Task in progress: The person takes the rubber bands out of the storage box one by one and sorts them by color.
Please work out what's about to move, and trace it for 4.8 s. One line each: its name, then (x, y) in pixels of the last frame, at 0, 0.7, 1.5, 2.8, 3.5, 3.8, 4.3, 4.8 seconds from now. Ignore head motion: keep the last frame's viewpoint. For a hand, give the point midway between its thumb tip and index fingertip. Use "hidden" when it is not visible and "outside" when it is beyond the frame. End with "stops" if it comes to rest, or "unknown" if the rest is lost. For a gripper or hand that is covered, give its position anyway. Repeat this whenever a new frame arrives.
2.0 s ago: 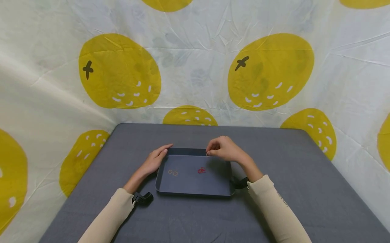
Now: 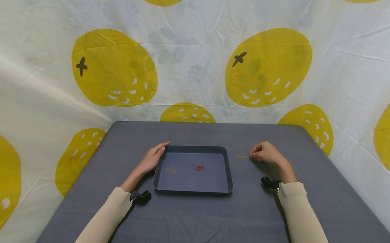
right hand: (255, 157) (256, 158) (257, 159) (249, 152) (241, 150) (233, 149) (211, 150) (191, 158)

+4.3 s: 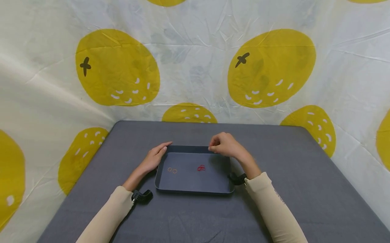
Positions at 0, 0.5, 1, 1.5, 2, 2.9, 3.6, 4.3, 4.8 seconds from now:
yellow rubber band: (174, 171) (174, 171) (174, 171) (174, 171) (174, 171) (175, 171) (175, 169) (175, 167) (181, 158)
right hand: (213, 150) (193, 158) (183, 166) (179, 171) (179, 172) (179, 172) (179, 171) (179, 168) (187, 159)

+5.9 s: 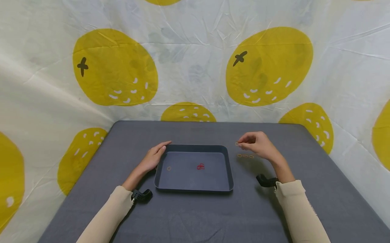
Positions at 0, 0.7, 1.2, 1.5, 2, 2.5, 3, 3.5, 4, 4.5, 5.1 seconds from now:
yellow rubber band: (236, 144) (255, 154) (257, 157) stops
right hand: (242, 146) (262, 154) (262, 156) (262, 157) (263, 156) (262, 157) (262, 157) (262, 156) (261, 151) (251, 148) (221, 147)

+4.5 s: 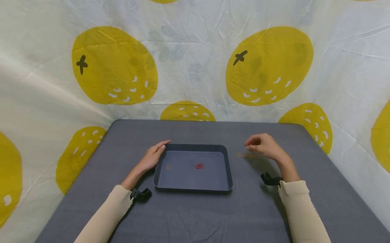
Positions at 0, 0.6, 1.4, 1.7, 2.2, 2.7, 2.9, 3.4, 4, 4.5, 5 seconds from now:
yellow rubber band: (168, 167) (168, 167) (168, 167) (168, 167) (168, 167) (168, 167) (168, 167) (169, 167) (171, 166) (180, 159) (199, 148)
right hand: (250, 148) (220, 146) (183, 159) (177, 162) (173, 165) (171, 168) (171, 168) (172, 167) (175, 166) (184, 159) (205, 150)

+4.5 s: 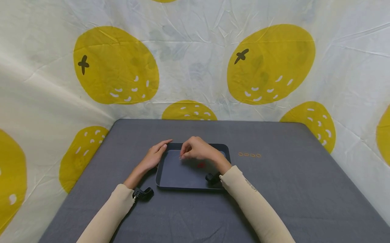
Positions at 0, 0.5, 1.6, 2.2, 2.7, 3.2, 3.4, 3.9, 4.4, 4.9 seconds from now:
yellow rubber band: (181, 158) (200, 148) (251, 143) (263, 151) (265, 155) stops
right hand: (185, 158) (206, 150) (258, 144) (270, 152) (270, 155) stops

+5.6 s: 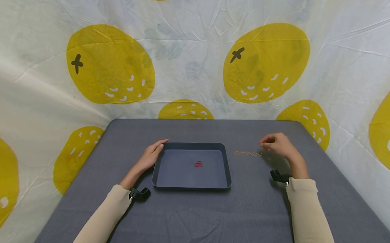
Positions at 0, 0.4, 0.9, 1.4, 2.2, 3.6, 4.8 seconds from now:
right hand: (265, 145) (258, 141) (239, 140) (213, 143) (199, 151) (204, 163) (205, 161)

